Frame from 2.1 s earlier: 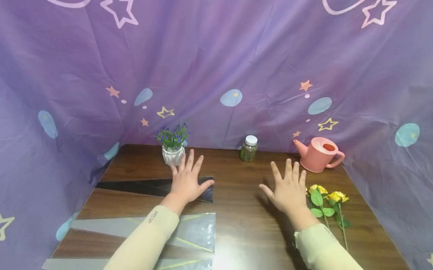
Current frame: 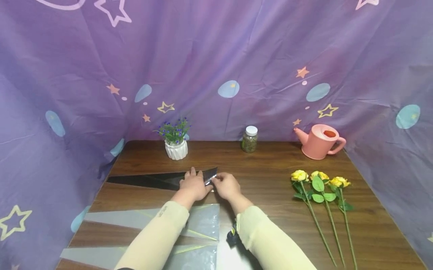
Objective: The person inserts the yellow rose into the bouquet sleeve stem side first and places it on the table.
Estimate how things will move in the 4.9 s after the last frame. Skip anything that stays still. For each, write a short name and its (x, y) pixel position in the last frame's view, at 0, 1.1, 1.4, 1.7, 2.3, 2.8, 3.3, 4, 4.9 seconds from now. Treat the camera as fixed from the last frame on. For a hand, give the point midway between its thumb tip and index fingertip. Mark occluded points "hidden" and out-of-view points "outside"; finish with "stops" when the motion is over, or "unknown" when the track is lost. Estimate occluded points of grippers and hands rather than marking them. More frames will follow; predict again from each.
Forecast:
black bouquet sleeve: (167, 181) (172, 181) (172, 183) stops
yellow rose: (309, 203) (309, 203) (309, 203) (309, 203) (309, 203) (309, 203) (310, 198) (287, 175) (256, 144)
left hand: (213, 177) (219, 170) (220, 169) (218, 169) (217, 174) (217, 172) (222, 171) (224, 170) (226, 170)
right hand: (220, 176) (223, 179) (223, 180) (225, 178) (236, 179) (304, 184) (314, 210) (285, 188) (249, 154)

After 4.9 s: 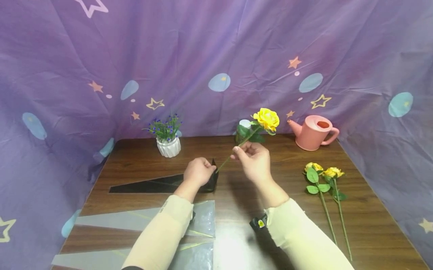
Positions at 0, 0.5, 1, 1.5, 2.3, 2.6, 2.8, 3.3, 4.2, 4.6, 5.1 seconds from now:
yellow rose: (244, 143) (234, 148) (234, 151) (234, 156) (228, 156) (226, 158) (226, 158) (221, 161) (220, 161) stops
left hand: (220, 167) (220, 163) (220, 160) (222, 161) (220, 157) (221, 157) (222, 158) (222, 159) (225, 156) (224, 155) (221, 154)
right hand: (242, 149) (234, 154) (240, 146) (238, 150) (237, 153) (236, 156) (240, 150) (250, 147) (247, 152) (242, 157) (234, 162)

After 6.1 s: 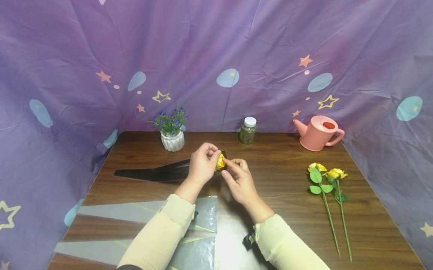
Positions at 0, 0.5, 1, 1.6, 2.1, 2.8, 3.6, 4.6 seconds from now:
black bouquet sleeve: (173, 173) (172, 172) (171, 170) (169, 169) stops
frosted clear bouquet sleeve: (150, 211) (150, 211) (150, 211) (150, 211) (150, 211) (153, 212) (154, 208) (167, 205)
yellow rose: (220, 162) (218, 163) (214, 168) (202, 169) (197, 168) (191, 167) stops
left hand: (224, 151) (223, 151) (219, 154) (207, 166) (203, 166) (211, 209) (212, 207) (226, 191)
right hand: (229, 165) (234, 161) (230, 166) (224, 173) (230, 175) (224, 202) (221, 207) (225, 202)

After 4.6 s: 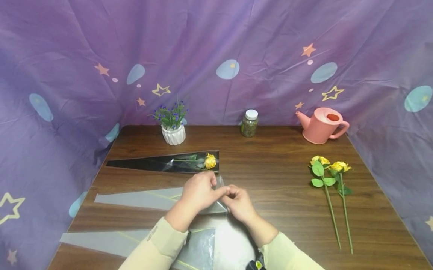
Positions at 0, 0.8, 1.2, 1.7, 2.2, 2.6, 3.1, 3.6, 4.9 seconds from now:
frosted clear bouquet sleeve: (164, 199) (170, 197) (170, 195) (170, 195) (169, 192) stops
yellow rose: (326, 187) (326, 187) (326, 187) (326, 187) (326, 187) (326, 187) (327, 188) (325, 188) (281, 168)
right hand: (225, 196) (230, 195) (230, 192) (232, 190) (300, 167) (331, 181) (331, 189) (329, 190) (276, 168)

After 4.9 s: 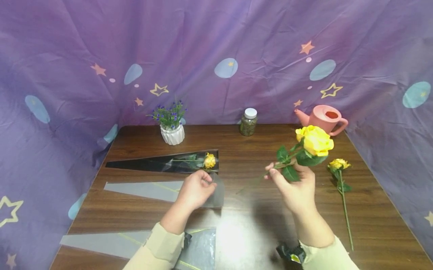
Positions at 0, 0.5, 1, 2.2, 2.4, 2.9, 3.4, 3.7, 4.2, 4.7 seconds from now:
yellow rose: (281, 167) (252, 173) (239, 172) (232, 177) (231, 178) (226, 179) (221, 178) stops
left hand: (219, 182) (220, 182) (220, 181) (223, 179) (223, 177) (223, 177) (221, 173) stops
right hand: (276, 166) (256, 169) (243, 170) (241, 172) (239, 174) (249, 167) (243, 171) (240, 173) (236, 177) (233, 181)

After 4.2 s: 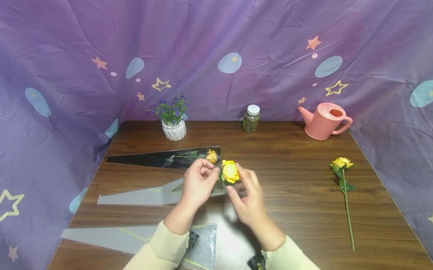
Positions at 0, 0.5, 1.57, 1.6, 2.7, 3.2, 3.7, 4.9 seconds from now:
frosted clear bouquet sleeve: (167, 194) (167, 191) (163, 186) (163, 186) (160, 189) stops
frosted clear bouquet sleeve: (140, 241) (140, 241) (140, 241) (140, 241) (140, 241) (142, 244) (146, 240) (168, 224)
yellow rose: (223, 177) (221, 179) (215, 185) (215, 185) (189, 188) stops
left hand: (223, 168) (223, 167) (222, 172) (221, 173) (204, 205) (207, 234) (213, 229) (228, 207)
right hand: (238, 175) (235, 179) (229, 181) (228, 181) (245, 192) (243, 198) (232, 229) (231, 221)

